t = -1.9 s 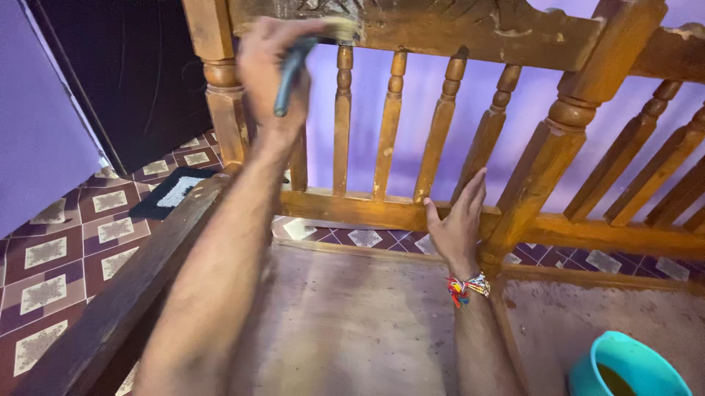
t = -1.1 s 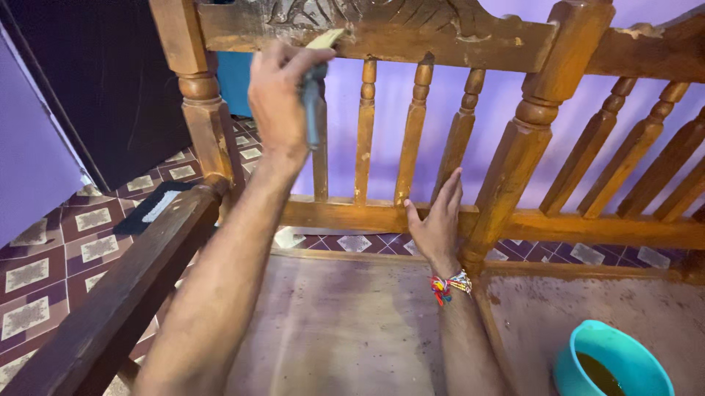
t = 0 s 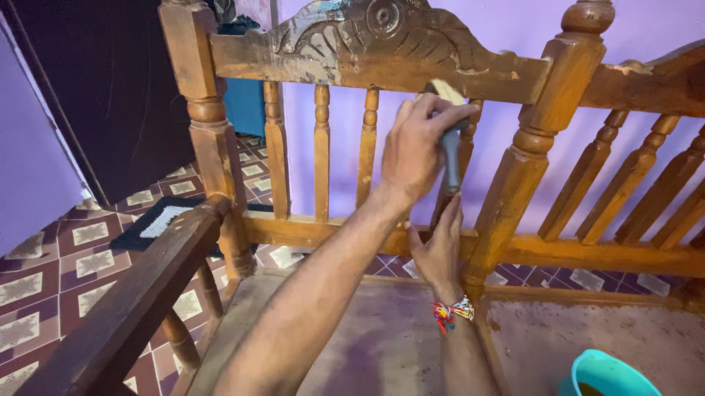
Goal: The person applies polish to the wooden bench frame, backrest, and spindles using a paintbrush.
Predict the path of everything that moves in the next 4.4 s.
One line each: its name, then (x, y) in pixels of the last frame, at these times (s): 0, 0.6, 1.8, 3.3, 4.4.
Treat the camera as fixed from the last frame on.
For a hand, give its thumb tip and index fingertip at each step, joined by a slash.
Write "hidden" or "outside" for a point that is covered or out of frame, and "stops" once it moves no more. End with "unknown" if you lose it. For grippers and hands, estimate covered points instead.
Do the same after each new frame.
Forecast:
paintbrush with dark handle: (451, 132) (432, 181) (413, 104) (453, 77) (478, 74)
left hand: (446, 132)/(470, 110) (425, 183)/(451, 146) (375, 174)/(357, 161) stops
right hand: (407, 223)/(461, 190) (434, 215)/(454, 187) (423, 132)/(426, 115) (471, 88)/(470, 68) (498, 76)/(486, 64)

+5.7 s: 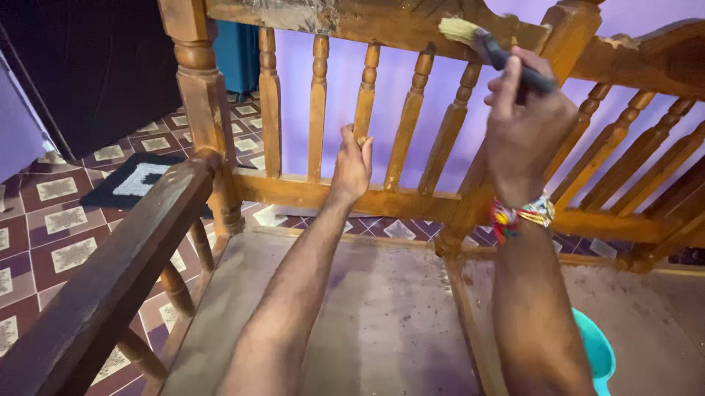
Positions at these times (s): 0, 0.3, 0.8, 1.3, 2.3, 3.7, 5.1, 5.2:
paintbrush with dark handle: (496, 54) (496, 55) (496, 74) (523, 72) (545, 69) (526, 106) (497, 63) (436, 63)
right hand: (513, 59)/(511, 49) (518, 61)/(511, 42) (493, 79)/(495, 84) (547, 68)/(536, 73) (543, 80)/(543, 86) (536, 106)/(535, 111) (484, 75)/(495, 62) (440, 73)/(445, 55)

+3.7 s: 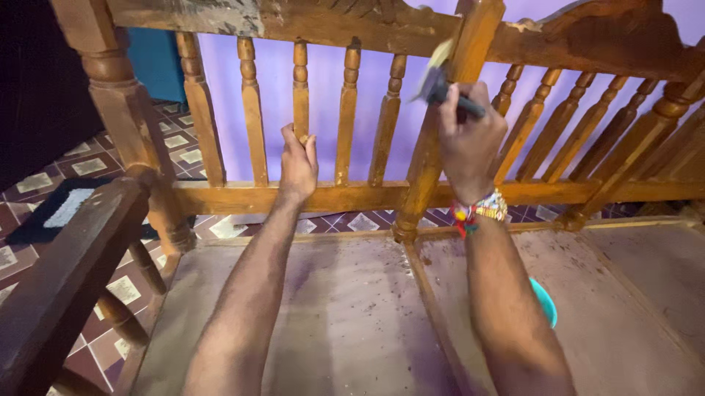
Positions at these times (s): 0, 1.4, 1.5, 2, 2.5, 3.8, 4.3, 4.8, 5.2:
paintbrush with dark handle: (443, 90) (408, 51) (352, 55) (421, 38) (411, 13) (330, 17) (333, 17) (399, 18) (392, 21)
right hand: (451, 89)/(452, 94) (397, 64)/(407, 50) (357, 65)/(360, 47) (418, 39)/(422, 23) (408, 18)/(410, 0) (328, 7)/(332, 5) (322, 18)/(329, 3) (398, 14)/outside (397, 27)/(395, 6)

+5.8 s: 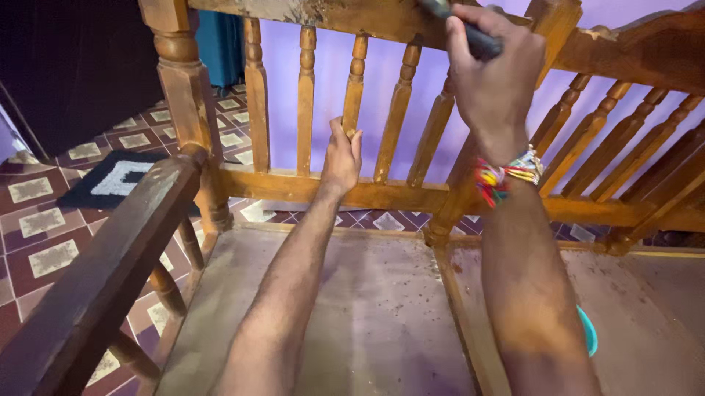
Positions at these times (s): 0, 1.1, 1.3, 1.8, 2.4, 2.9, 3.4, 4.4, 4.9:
paintbrush with dark handle: (454, 20) (477, 35) (474, 61) (464, 62) (485, 60) (426, 74) (512, 65) (418, 132) (359, 84)
left hand: (358, 135)/(343, 121) (356, 136)/(339, 121) (354, 135)/(340, 121) (357, 135)/(341, 121) (357, 136)/(343, 122) (356, 134)/(341, 119) (356, 136)/(340, 121) (376, 153)/(369, 115) (374, 81)/(370, 59)
right hand: (455, 24)/(460, 9) (483, 50)/(488, 31) (468, 67)/(474, 55) (454, 57)/(459, 54) (485, 65)/(488, 60) (432, 81)/(432, 75) (508, 73)/(508, 74) (419, 151)/(427, 138) (369, 174)/(402, 151)

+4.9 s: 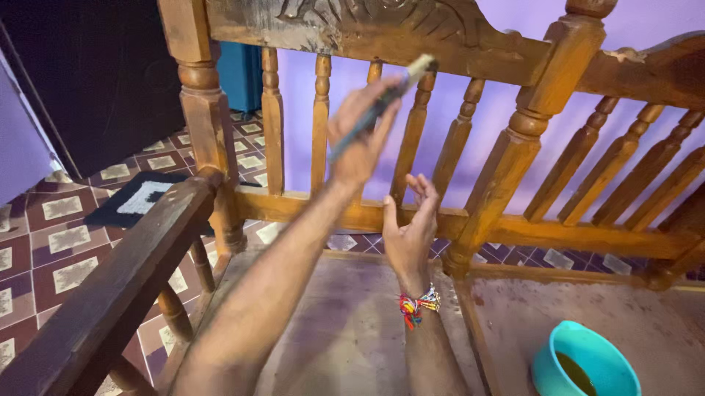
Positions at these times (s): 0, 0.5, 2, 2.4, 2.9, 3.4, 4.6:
paintbrush with dark handle: (380, 107) (234, 56) (306, 63) (236, 45) (315, 33) hidden (276, 35)
left hand: (395, 104)/(392, 82) (237, 34)/(225, 26) (305, 60)/(320, 33) (262, 42)/(257, 23) (347, 27)/(338, 26) unknown
right hand: (388, 197)/(423, 174) (376, 211)/(416, 179) (383, 167)/(421, 150) (404, 110)/(406, 125) stops

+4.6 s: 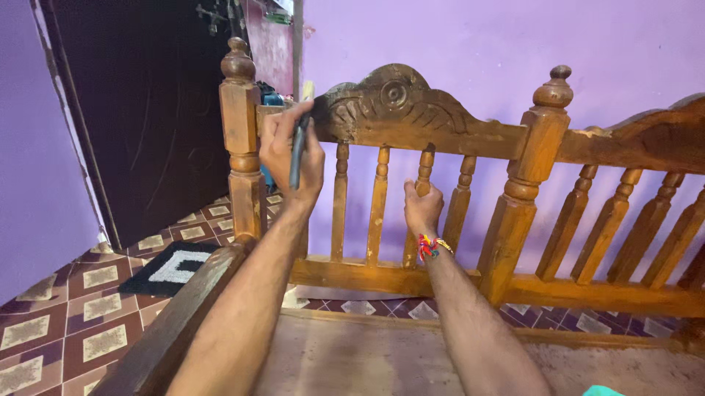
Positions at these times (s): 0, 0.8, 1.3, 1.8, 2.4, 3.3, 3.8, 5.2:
paintbrush with dark handle: (301, 132) (286, 95) (264, 88) (272, 78) (307, 68) (405, 61) hidden (321, 153)
left hand: (311, 122)/(313, 102) (292, 112)/(297, 97) (271, 103)/(275, 84) (275, 88)/(284, 78) (305, 85)/(314, 73) (410, 58)/(395, 53) unknown

